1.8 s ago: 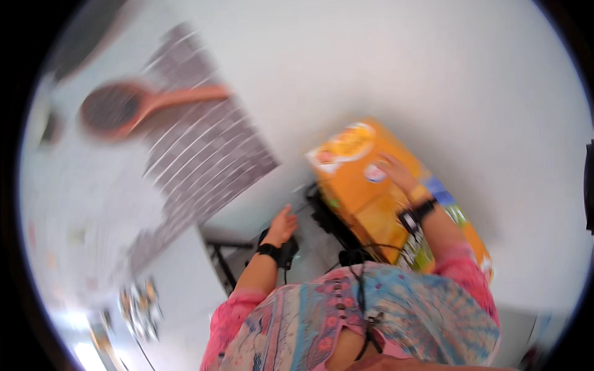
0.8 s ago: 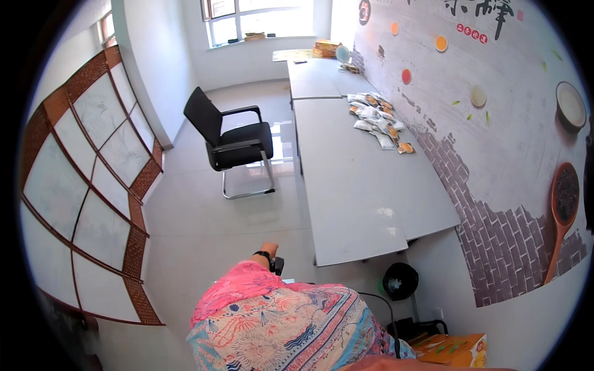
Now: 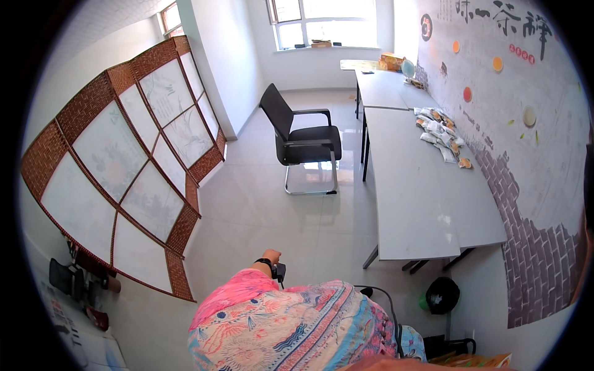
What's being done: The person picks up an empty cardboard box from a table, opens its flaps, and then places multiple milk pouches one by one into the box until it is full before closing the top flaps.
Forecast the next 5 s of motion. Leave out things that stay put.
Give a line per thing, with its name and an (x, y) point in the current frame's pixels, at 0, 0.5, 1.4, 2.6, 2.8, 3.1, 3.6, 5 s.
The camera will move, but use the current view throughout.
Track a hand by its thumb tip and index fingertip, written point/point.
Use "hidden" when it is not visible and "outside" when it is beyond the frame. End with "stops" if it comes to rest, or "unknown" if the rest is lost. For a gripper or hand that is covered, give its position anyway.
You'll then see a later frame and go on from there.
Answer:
left hand: (277, 262)/(278, 259) (289, 251)/(289, 251) (276, 245)/(275, 247) (215, 261)/(212, 261) (210, 260)/(206, 261) (201, 237)/(197, 239) (197, 204)/(197, 208) (191, 172)/(193, 176)
right hand: (468, 366)/(480, 369) (467, 370)/outside outside (338, 250)/(343, 253) (326, 235)/(330, 235) (312, 211)/(312, 208) (304, 198)/(306, 198) (264, 143)/(266, 147)

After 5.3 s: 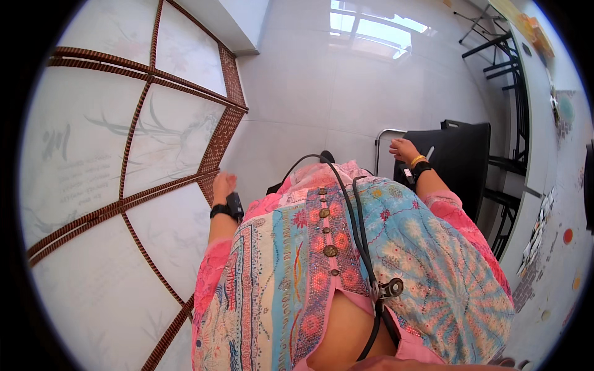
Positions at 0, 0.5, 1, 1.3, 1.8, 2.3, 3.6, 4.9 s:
left hand: (224, 170)/(228, 171) (224, 147)/(227, 150) (258, 30)/(258, 36) (289, 20)/(289, 25) (304, 6)/(303, 12) outside/(336, 0) outside (540, 31)/(536, 34)
right hand: (393, 141)/(391, 144) (401, 133)/(398, 137) (407, 102)/(404, 107) (416, 86)/(411, 90) (450, 73)/(444, 76) (459, 89)/(452, 91) (492, 98)/(486, 100) (480, 80)/(478, 83)

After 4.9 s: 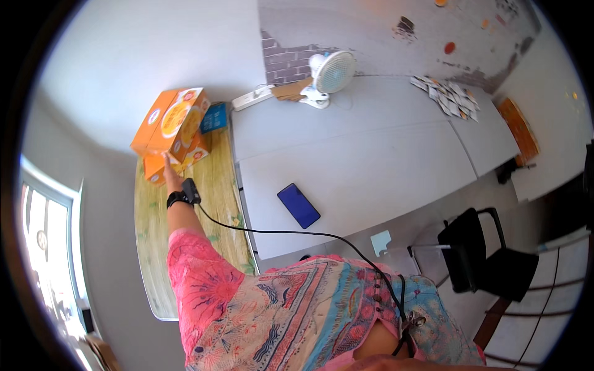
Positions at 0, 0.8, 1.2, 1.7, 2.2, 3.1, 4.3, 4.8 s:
orange cardboard milk box: (171, 122) (193, 120) (194, 121) (207, 132) (329, 142) (447, 184) (453, 148) (455, 148)
left hand: (180, 150)/(186, 151) (184, 134)/(191, 139) (182, 140)/(188, 142) (189, 173)/(198, 170) (283, 181)/(295, 178) (412, 188)/(411, 191) (436, 166)/(433, 168) (444, 174)/(438, 174)
right hand: (421, 286)/(420, 283) (416, 296)/(413, 298) (412, 291)/(410, 293) (413, 278)/(410, 280) (430, 294)/(425, 296) (451, 311)/(446, 309) (498, 201)/(492, 200) (486, 152)/(481, 154)

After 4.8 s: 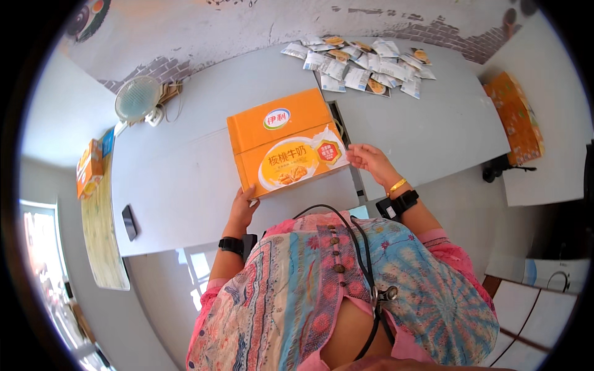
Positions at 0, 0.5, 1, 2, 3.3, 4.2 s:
orange cardboard milk box: (287, 143) (287, 141) (285, 146) (276, 160) (262, 150) (271, 145)
left hand: (254, 189)/(255, 186) (260, 197)/(241, 194) (243, 201)/(243, 198) (264, 221)/(251, 207) (285, 224)/(280, 213) (301, 171)/(294, 167)
right hand: (359, 146)/(352, 148) (340, 136)/(333, 138) (335, 119)/(330, 125) (317, 151)/(312, 156) (252, 114)/(248, 95) (291, 81)/(275, 68)

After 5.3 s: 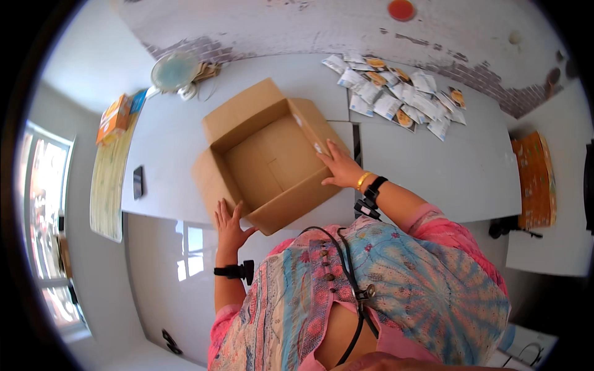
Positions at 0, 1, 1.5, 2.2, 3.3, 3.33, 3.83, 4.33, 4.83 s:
orange cardboard milk box: (269, 158) (278, 134) (276, 137) (277, 140) stops
walnut milk pouch: (425, 106) (425, 106) (425, 106) (421, 105) (403, 152) (403, 153) (365, 172) (291, 136) (272, 122)
left hand: (255, 227)/(240, 204) (292, 184)/(283, 180) (296, 188)/(284, 183) (303, 199)/(287, 180) (322, 164)/(316, 150) (329, 163)/(324, 150) (361, 172)/(365, 166) (288, 135)/(290, 130) (272, 122)/(272, 116)
right hand: (326, 181)/(321, 152) (375, 174)/(379, 153) (406, 151)/(410, 133) (415, 121)/(416, 96) (406, 151)/(395, 148) (405, 152)/(393, 148) (372, 171)/(364, 164) (408, 173)/(398, 169) (422, 184)/(413, 182)

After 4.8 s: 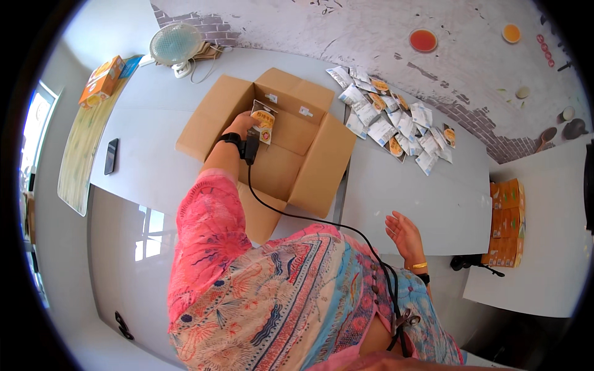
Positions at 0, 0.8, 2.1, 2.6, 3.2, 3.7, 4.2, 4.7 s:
walnut milk pouch: (438, 137) (438, 137) (438, 137) (432, 136) (433, 136) (436, 133) (425, 167) (378, 188)
left hand: (261, 122)/(262, 116) (241, 123)/(247, 122) (272, 185)/(265, 177) (285, 207)/(276, 193) (285, 206)/(276, 192) (286, 204)/(277, 193) (293, 200)/(283, 188) (353, 188)/(346, 174)
right hand: (403, 217)/(394, 213) (398, 214)/(389, 210) (413, 170)/(408, 167) (429, 150)/(437, 142) (435, 150)/(437, 141) (440, 146)/(440, 139) (439, 162)/(435, 160) (401, 170)/(388, 172)

